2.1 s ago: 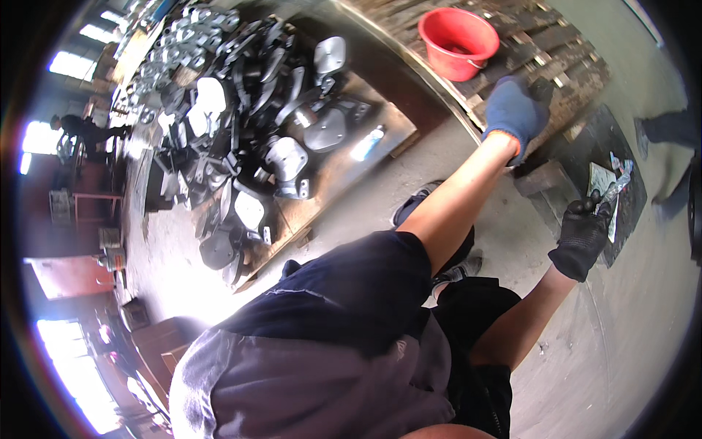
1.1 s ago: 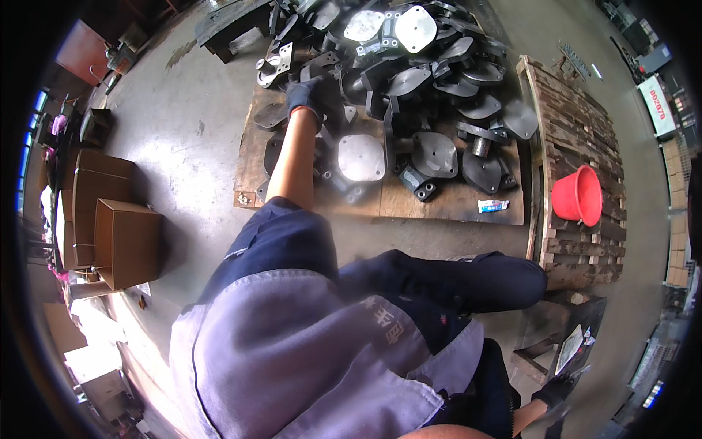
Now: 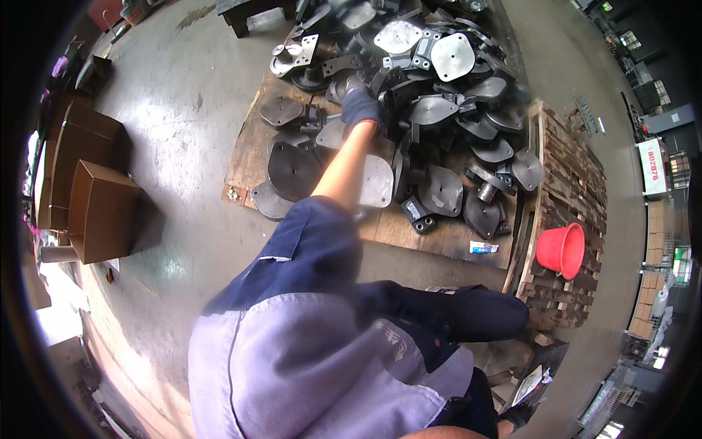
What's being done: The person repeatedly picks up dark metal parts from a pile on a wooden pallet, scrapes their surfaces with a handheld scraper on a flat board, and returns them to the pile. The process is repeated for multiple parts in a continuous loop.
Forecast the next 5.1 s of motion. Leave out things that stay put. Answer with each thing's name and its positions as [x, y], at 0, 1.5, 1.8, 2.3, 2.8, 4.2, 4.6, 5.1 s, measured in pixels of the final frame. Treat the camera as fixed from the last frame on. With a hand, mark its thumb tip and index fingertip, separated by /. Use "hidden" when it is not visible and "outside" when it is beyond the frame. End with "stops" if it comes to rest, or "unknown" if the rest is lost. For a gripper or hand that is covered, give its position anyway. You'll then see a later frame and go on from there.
flat metal scraper: hidden [529, 418] [524, 431] outside hidden [526, 429] [509, 422] [512, 417]
dark metal part with rounded flange plate: [347, 87] [359, 79] [347, 71] [347, 71] [347, 71] hidden hidden hidden
dark metal part with oval flange plate: [283, 111] [283, 111] [283, 111] [286, 110] [293, 104] [473, 181] [572, 330] [557, 361]
left hand: [377, 104]/[371, 97] [352, 62]/[348, 58] [313, 58]/[312, 52] [275, 103]/[266, 121] [286, 108]/[280, 102] [481, 153]/[484, 144] [583, 317]/[583, 313] [564, 355]/[565, 352]
right hand: [543, 389]/[547, 383] [525, 425]/[524, 421] [523, 428]/[523, 424] outside outside [515, 433]/[517, 428] [501, 424]/[504, 421] [504, 421]/[506, 417]

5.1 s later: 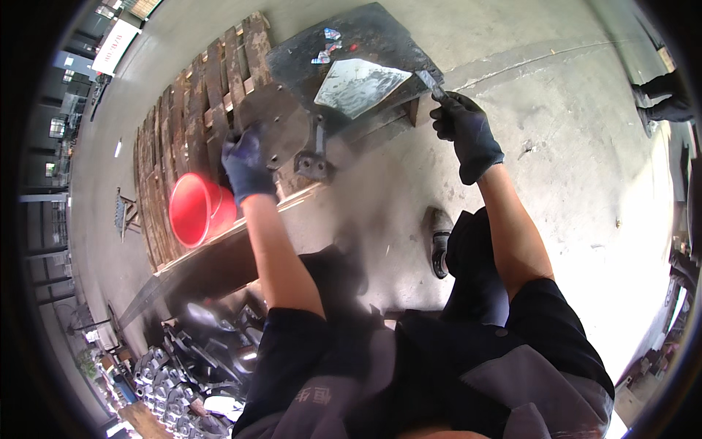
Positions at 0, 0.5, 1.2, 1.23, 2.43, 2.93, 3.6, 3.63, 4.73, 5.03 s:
flat metal scraper: [430, 83] [413, 84] [400, 94] [399, 95] [324, 134] [319, 138] [318, 129] [318, 129] [320, 152] [320, 116]
dark metal part with oval flange plate: [275, 125] [259, 139] [261, 137] [260, 138] [264, 142] stops
left hand: [257, 126]/[255, 123] [232, 142]/[232, 138] [231, 137]/[236, 137] [231, 137]/[237, 137] [237, 144]/[245, 145] [238, 143]/[246, 145] [238, 144]/[244, 143] [238, 144]/[244, 143] [239, 143]/[247, 144] [240, 144]/[251, 142]
right hand: [446, 100]/[436, 100] [420, 92]/[422, 89] [401, 97]/[402, 93] [399, 99]/[399, 97] [343, 148]/[335, 144] [341, 147]/[326, 144] [346, 144]/[328, 130] [346, 144]/[327, 130] [338, 156]/[323, 153] [345, 140]/[333, 132]

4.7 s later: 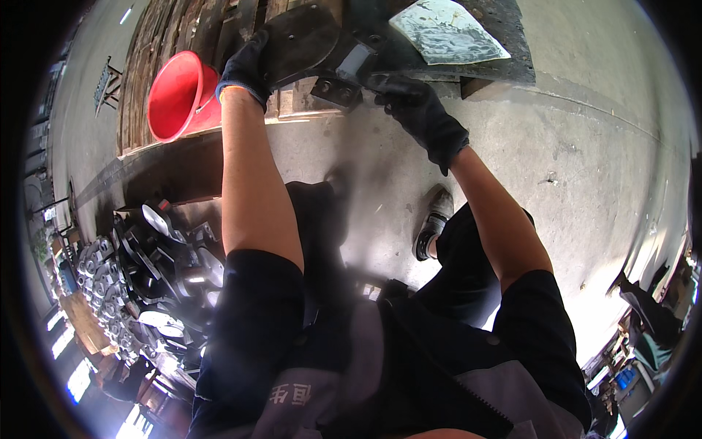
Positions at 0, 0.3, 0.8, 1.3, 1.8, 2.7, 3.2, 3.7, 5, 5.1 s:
flat metal scraper: [367, 82] [396, 43] [453, 55] [490, 50] [530, 30] [530, 50] [540, 72] [544, 89] [558, 90] [538, 74]
dark metal part with oval flange plate: [298, 43] [300, 43] [311, 53] [200, 303] [205, 385] [243, 378] stops
dark metal part with red-marked flange plate: hidden hidden hidden [184, 293] [184, 293] [184, 293] [184, 293] [184, 274] [246, 276] [249, 281]
left hand: [265, 31]/[274, 36] [266, 33]/[279, 36] [289, 41]/[289, 37] [198, 279]/[208, 275] [198, 375]/[204, 374] [241, 381]/[249, 387] [249, 310]/[252, 308] [177, 257]/[184, 256] [284, 272]/[280, 265] [282, 277]/[280, 269]
right hand: [387, 97]/[371, 85] [413, 86]/[401, 69] [438, 87]/[442, 67] [491, 103]/[498, 79] [532, 70]/[524, 44] [532, 77]/[527, 49] [551, 106]/[542, 80] [551, 133]/[542, 103] [565, 126]/[554, 105] [552, 111]/[542, 90]

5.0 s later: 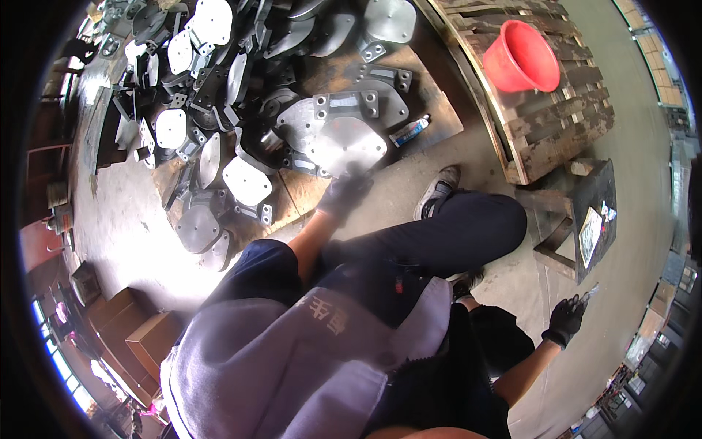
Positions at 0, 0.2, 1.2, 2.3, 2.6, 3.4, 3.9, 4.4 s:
flat metal scraper: [590, 293] [590, 281] [585, 276] [586, 293] [585, 282] [578, 210] stops
dark metal part with red-marked flange plate: [349, 143] [338, 147] [292, 104] [611, 226] [604, 199] [577, 157] stops
left hand: [370, 183]/[371, 175] [359, 183]/[359, 175] [284, 93]/[298, 89] [612, 209]/[605, 201] [614, 185]/[606, 173] [584, 135]/[580, 131] [584, 139]/[580, 134] [574, 126]/[580, 126]
right hand: [580, 306]/[581, 296] [581, 296]/[583, 287] [574, 295]/[578, 282] [574, 308]/[577, 298] [575, 299]/[576, 288] [574, 223]/[574, 214] [568, 222]/[572, 215] [566, 221]/[570, 217]

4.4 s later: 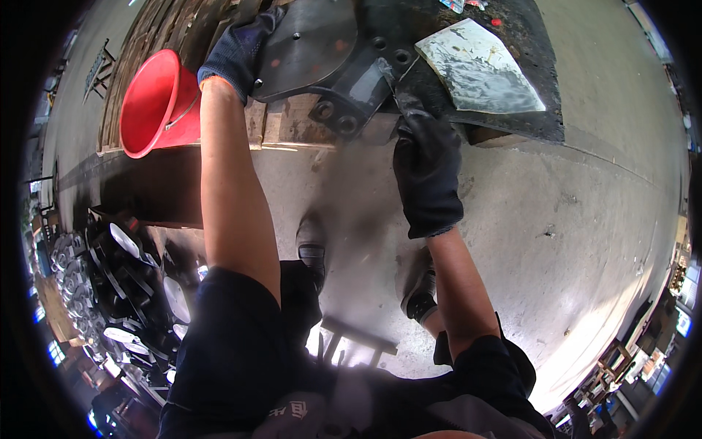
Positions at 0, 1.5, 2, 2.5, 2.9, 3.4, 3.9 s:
flat metal scraper: [393, 88] [399, 82] [393, 101] [383, 116] [397, 91] [406, 92] [394, 101]
left hand: [261, 29]/[271, 12] [270, 19]/[270, 18] [277, 26]/[281, 12] [267, 29]/[273, 13] stops
right hand: [406, 137]/[402, 120] [422, 136]/[413, 102] [418, 130]/[409, 107] [413, 146]/[397, 130] [417, 141]/[413, 119] [426, 140]/[420, 122] [416, 133]/[411, 117]

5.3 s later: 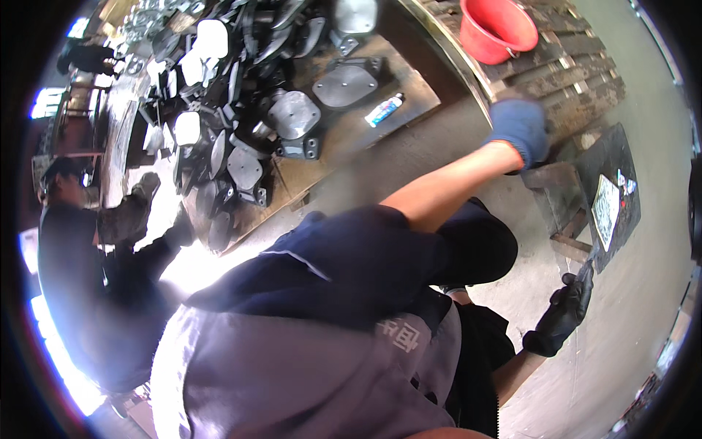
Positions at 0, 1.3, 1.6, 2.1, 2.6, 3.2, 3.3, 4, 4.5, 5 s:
flat metal scraper: [590, 259] [598, 210] [609, 220] [601, 268] [599, 256] [593, 255] [593, 255] [596, 248] [594, 244] [592, 241]
dark metal part with red-marked flange plate: [540, 130] [266, 94] [266, 94] [266, 94] hidden hidden hidden hidden hidden hidden
left hand: [548, 130]/[533, 125] [340, 146]/[335, 155] [382, 136]/[373, 137] [588, 186]/[583, 178] [578, 210]/[604, 182] [585, 213]/[607, 188] stops
right hand: [579, 284]/[586, 266] [592, 223]/[595, 212] [599, 232]/[597, 227] [594, 281]/[591, 275] [588, 264]/[595, 261] [592, 264]/[589, 262] [592, 263]/[589, 262] [593, 258]/[596, 253] [591, 248]/[593, 247] [591, 248]/[589, 248]

